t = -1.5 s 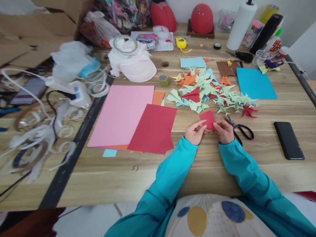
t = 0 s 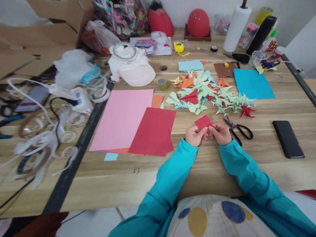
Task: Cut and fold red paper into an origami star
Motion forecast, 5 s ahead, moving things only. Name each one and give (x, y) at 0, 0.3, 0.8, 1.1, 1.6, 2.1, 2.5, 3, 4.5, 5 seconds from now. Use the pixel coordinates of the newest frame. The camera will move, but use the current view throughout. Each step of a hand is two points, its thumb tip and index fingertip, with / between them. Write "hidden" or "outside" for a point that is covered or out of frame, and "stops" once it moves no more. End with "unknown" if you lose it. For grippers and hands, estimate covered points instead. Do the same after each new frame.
small folded red paper: (203, 123) (203, 123) (203, 124) (203, 124) (201, 123) (201, 126) (202, 129) (202, 129) (199, 128) (202, 126)
left hand: (209, 127)/(207, 133) (210, 128)/(208, 133) (210, 128)/(206, 136) (210, 127)/(207, 135) (206, 126)/(204, 133) (210, 131)/(208, 136) (212, 133)/(208, 139) (212, 134)/(208, 135) (205, 131)/(202, 139) (206, 132)/(201, 137)
right hand: (209, 127)/(209, 131) (209, 128)/(210, 131) (209, 128)/(209, 135) (207, 128)/(214, 135) (214, 124)/(214, 133) (209, 128)/(211, 136) (207, 132)/(209, 137) (209, 132)/(215, 135) (205, 133)/(205, 135) (204, 135)/(205, 135)

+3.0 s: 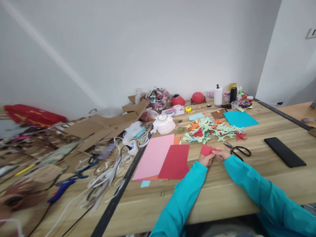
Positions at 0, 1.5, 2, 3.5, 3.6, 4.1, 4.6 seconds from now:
left hand: (215, 153)/(213, 155) (210, 151)/(210, 159) (210, 151)/(209, 158) (210, 151)/(210, 156) (211, 151)/(211, 157) (208, 154)/(208, 158) (205, 151)/(205, 151)
right hand: (212, 151)/(219, 155) (210, 152)/(212, 156) (210, 154)/(211, 156) (210, 152)/(213, 154) (210, 153)/(212, 154) (210, 151)/(215, 153) (213, 146)/(219, 149)

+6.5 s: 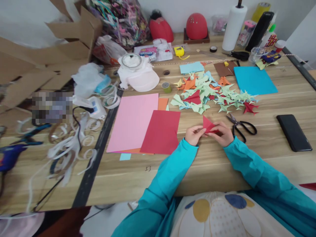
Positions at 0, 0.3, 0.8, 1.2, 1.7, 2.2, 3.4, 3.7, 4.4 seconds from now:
left hand: (207, 130)/(206, 128) (209, 130)/(208, 128) (211, 131)/(210, 133) (212, 130)/(210, 135) (208, 127)/(208, 134) (212, 130)/(208, 137) (207, 128)/(206, 133) (210, 131)/(208, 136) (212, 133)/(209, 133)
right hand: (209, 134)/(210, 132) (211, 129)/(214, 128) (211, 129)/(212, 127) (212, 128)/(213, 128) (213, 126)/(214, 128) (211, 129)/(212, 130) (213, 125)/(217, 131) (211, 129)/(214, 133) (209, 132)/(215, 134)

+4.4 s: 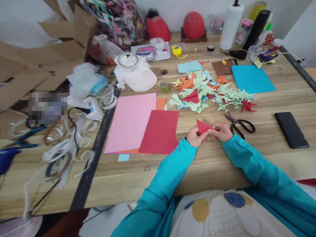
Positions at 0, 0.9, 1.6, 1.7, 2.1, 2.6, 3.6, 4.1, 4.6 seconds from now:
small folded red paper: (203, 127) (206, 127) (205, 123) (205, 124) (208, 124) (206, 123) (209, 125) (209, 124) (212, 122)
left hand: (211, 132)/(208, 132) (211, 132)/(204, 135) (208, 129)/(202, 135) (209, 130)/(202, 135) (210, 131)/(206, 136) (209, 129)/(206, 135) (210, 132)/(206, 135) (211, 132)/(207, 134) (210, 132)/(208, 133)
right hand: (207, 131)/(214, 133) (208, 132)/(214, 134) (213, 125)/(217, 131) (212, 126)/(217, 131) (210, 129)/(216, 132) (214, 123)/(218, 129) (209, 130)/(211, 132) (210, 129)/(211, 132) (211, 127)/(212, 130)

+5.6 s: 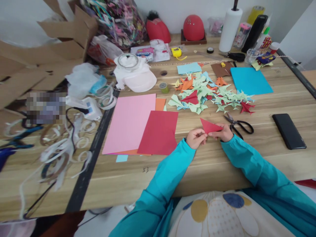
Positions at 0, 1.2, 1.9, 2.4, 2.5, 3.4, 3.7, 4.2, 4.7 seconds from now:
small folded red paper: (210, 127) (204, 125) (211, 127) (206, 125) (204, 124) (208, 123) (207, 125) (210, 130) (210, 129)
left hand: (209, 135)/(206, 138) (203, 132)/(200, 136) (208, 134)/(205, 136) (204, 129)/(201, 134) (202, 128)/(199, 133) (206, 131)/(202, 123) (209, 133)/(202, 133) (210, 135)/(205, 135) (210, 134)/(205, 134)
right hand: (209, 134)/(210, 133) (211, 130)/(212, 128) (207, 135)/(208, 135) (211, 132)/(214, 134) (212, 130)/(214, 132) (210, 128)/(212, 129) (208, 133)/(208, 132) (210, 130)/(211, 132) (210, 128)/(212, 132)

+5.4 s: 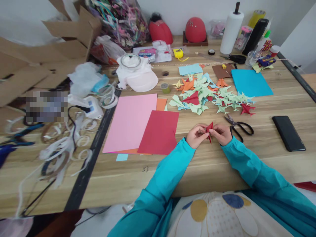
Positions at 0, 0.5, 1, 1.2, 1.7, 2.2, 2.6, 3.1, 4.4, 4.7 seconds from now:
small folded red paper: (210, 130) (210, 130) (209, 129) (210, 129) (210, 129) (210, 130) (214, 132) (212, 136) (207, 134) (207, 134)
left hand: (210, 134)/(205, 135) (209, 133)/(205, 134) (209, 132)/(205, 134) (209, 132)/(205, 134) (209, 133)/(205, 135) (210, 137)/(207, 135) (208, 135)/(207, 128) (211, 134)/(211, 129) (206, 131)/(207, 129) (207, 131)/(208, 130)

